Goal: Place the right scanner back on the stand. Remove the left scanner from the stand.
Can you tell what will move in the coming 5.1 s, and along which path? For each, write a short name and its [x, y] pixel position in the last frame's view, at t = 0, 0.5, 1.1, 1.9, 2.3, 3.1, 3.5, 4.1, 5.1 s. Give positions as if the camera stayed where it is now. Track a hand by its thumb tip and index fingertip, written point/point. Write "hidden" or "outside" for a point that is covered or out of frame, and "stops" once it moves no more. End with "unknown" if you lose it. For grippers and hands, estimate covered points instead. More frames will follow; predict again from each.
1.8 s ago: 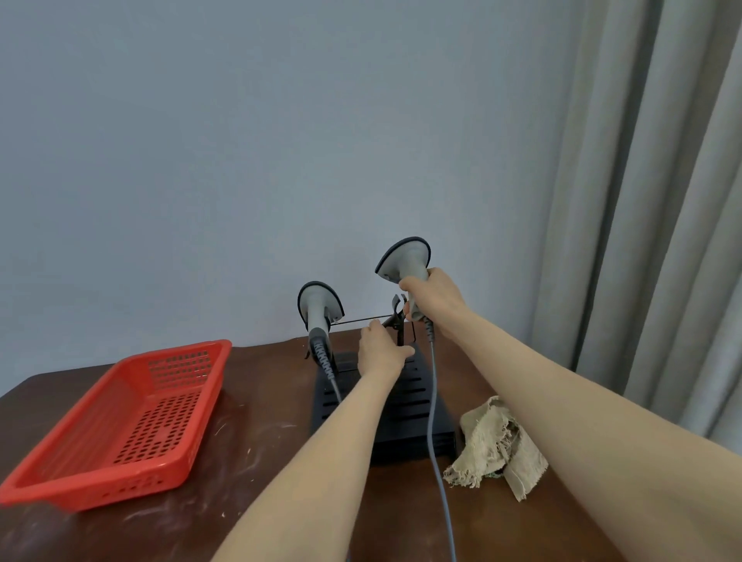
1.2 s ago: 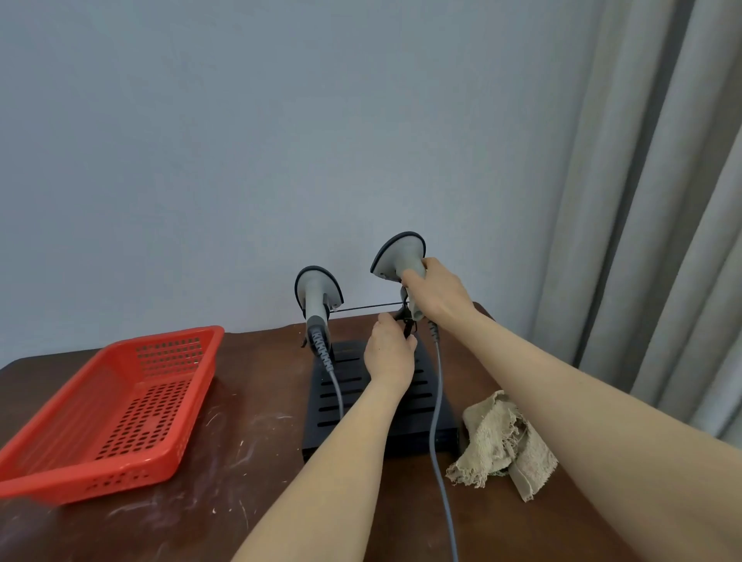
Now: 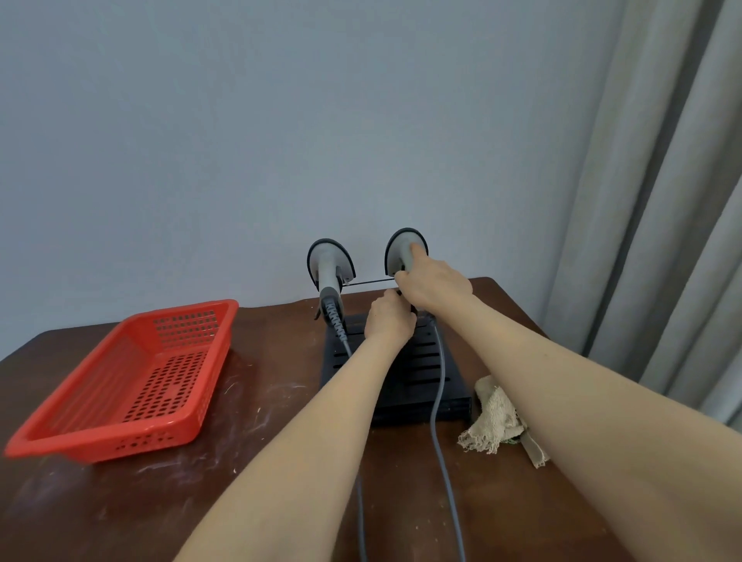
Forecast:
gray corded barcode scanner: [412, 260] [412, 259] [418, 258] [424, 259] [424, 258] stops
gray corded barcode scanner: [328, 270] [328, 270] [331, 271] [333, 268] [333, 268] [325, 269] [327, 271] [327, 270] [338, 248]
left hand: [406, 309]/[401, 306] [350, 274]/[348, 242] [326, 264]/[323, 243] [333, 271]/[327, 247] [334, 270]/[323, 245] [316, 309]/[288, 286] [354, 316]/[338, 311] [333, 315]/[336, 311] [343, 316]/[326, 295]
right hand: [406, 272]/[412, 257] [410, 277]/[417, 253] [421, 287]/[422, 266] [407, 287]/[432, 262] [409, 285]/[438, 261] [318, 266]/[350, 259] [304, 286]/[343, 276] [317, 287]/[338, 263] [330, 258]/[349, 235]

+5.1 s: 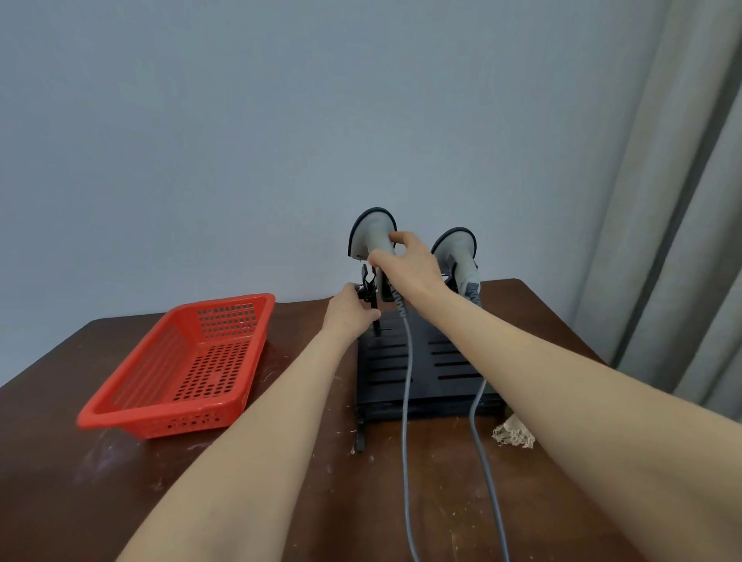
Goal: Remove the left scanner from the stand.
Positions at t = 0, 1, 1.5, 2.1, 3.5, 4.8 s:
gray corded barcode scanner: [378, 245] [399, 289] [436, 334] [430, 352] [409, 359] [408, 360]
left hand: [377, 312]/[360, 292] [384, 277]/[401, 295] [438, 317]/[444, 331] [293, 333]/[317, 328] [237, 298]/[300, 317] [245, 293]/[305, 316]
right hand: [371, 254]/[387, 233] [437, 323]/[414, 320] [428, 311]/[403, 384] [412, 326]/[393, 370] [389, 335]/[380, 378] [388, 338]/[384, 378]

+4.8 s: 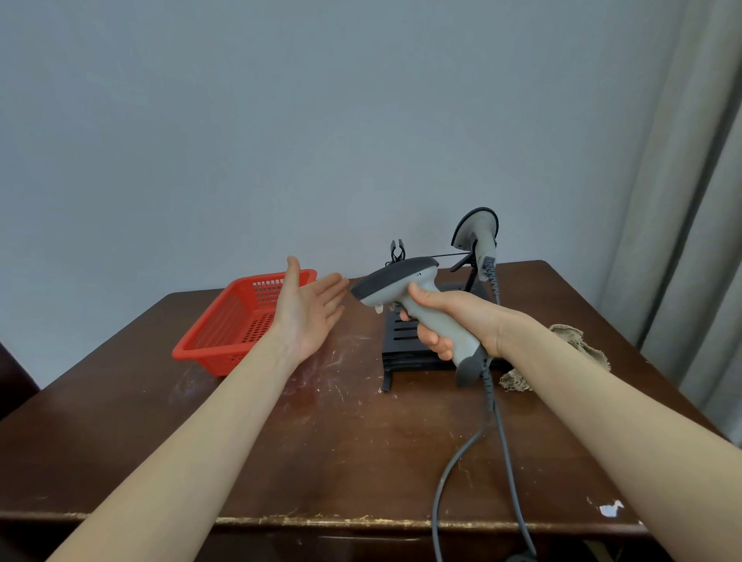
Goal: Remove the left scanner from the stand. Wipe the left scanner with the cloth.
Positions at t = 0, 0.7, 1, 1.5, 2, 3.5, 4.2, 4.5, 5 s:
gray corded barcode scanner: [421, 302] [437, 259] [460, 242] [460, 229] [466, 238] [447, 258] [435, 264] [439, 260] [430, 261]
frayed beige cloth: [561, 352] [561, 352] [561, 352] [561, 352] [574, 364] [492, 259] [486, 261] [487, 261] [480, 267]
left hand: [296, 256]/[342, 279] [427, 280]/[433, 280] [479, 264]/[478, 266] [472, 246]/[476, 254] [476, 255]/[479, 265] [466, 297]/[462, 291] [455, 289]/[451, 284] [454, 290]/[450, 286] [447, 296]/[446, 288]
right hand: [405, 284]/[403, 320] [429, 232]/[408, 264] [448, 212]/[436, 244] [520, 272]/[529, 276] [554, 348]/[558, 341] [476, 246]/[465, 251] [462, 254]/[446, 262] [462, 242]/[451, 251] [451, 245]/[443, 256]

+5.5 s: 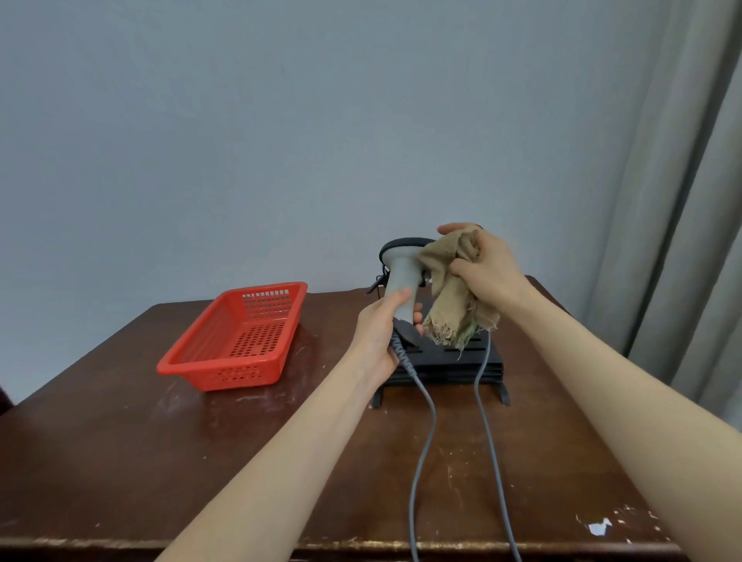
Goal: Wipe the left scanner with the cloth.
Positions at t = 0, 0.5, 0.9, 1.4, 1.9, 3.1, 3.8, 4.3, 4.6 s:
gray corded barcode scanner: [405, 276] [401, 288] [402, 287] [401, 288] [398, 290] [396, 280] stops
frayed beige cloth: [453, 290] [437, 306] [437, 305] [433, 307] [429, 309] [434, 317] [433, 327] [434, 329] [437, 339]
left hand: [412, 294]/[415, 302] [387, 290]/[410, 299] [387, 292]/[409, 300] [384, 294]/[413, 300] [383, 296]/[410, 301] [378, 288]/[408, 296] [387, 287]/[410, 295] [385, 296]/[407, 301] [381, 295]/[403, 301]
right hand: [460, 263]/[444, 249] [423, 276]/[409, 273] [426, 271]/[416, 273] [422, 276]/[412, 280] [418, 288]/[415, 297] [405, 276]/[399, 280] [408, 290]/[392, 280] [407, 291]/[398, 286] [401, 319]/[394, 319]

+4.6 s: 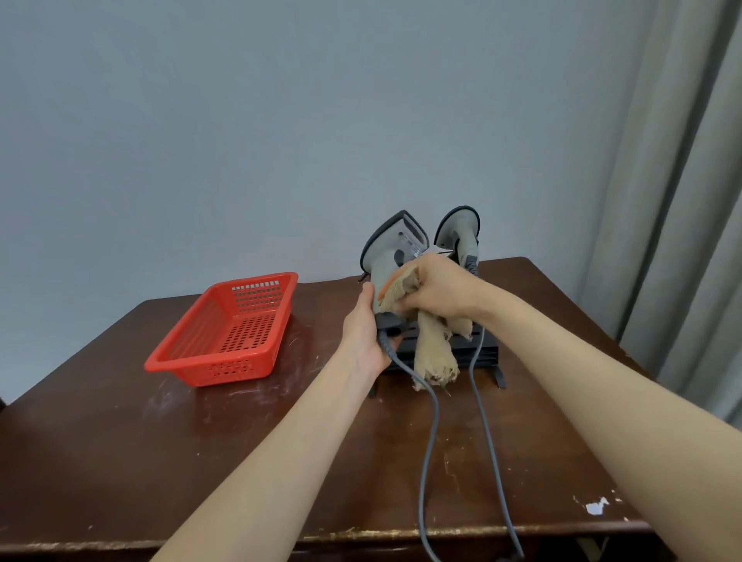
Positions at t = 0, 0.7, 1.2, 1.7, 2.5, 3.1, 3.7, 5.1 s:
frayed beige cloth: [430, 327] [427, 325] [425, 328] [426, 328] [419, 328] [424, 310] [437, 303] [438, 332]
left hand: [373, 283]/[396, 288] [381, 283]/[404, 291] [372, 288]/[398, 295] [375, 296]/[397, 300] [364, 286]/[389, 289] [376, 279]/[397, 289] [395, 289]/[415, 296] [391, 295]/[417, 307]
right hand: [393, 307]/[385, 308] [399, 299]/[407, 302] [386, 310]/[399, 302] [388, 300]/[394, 299] [386, 312]/[373, 307] [399, 276]/[401, 270] [404, 267]/[398, 264] [396, 314]/[392, 310]

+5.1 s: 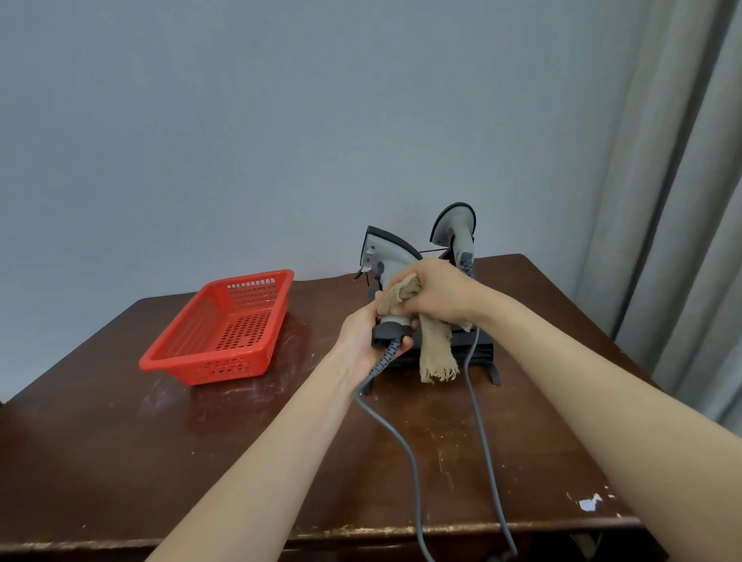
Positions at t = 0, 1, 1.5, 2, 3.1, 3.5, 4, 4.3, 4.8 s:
frayed beige cloth: [432, 329] [427, 300] [436, 317] [426, 311] [442, 339] [429, 293] [427, 306] [428, 307] [433, 310]
left hand: [386, 292]/[411, 304] [380, 282]/[400, 293] [377, 288]/[405, 301] [376, 289]/[403, 304] [371, 293]/[396, 310] [345, 280]/[393, 299] [364, 277]/[407, 299] stops
right hand: [391, 311]/[387, 307] [400, 260]/[389, 255] [396, 291]/[387, 288] [390, 286]/[393, 286] [414, 320]/[400, 314] [420, 255]/[399, 250] [406, 261]/[394, 257] [404, 263]/[391, 259] [409, 273]/[394, 270]

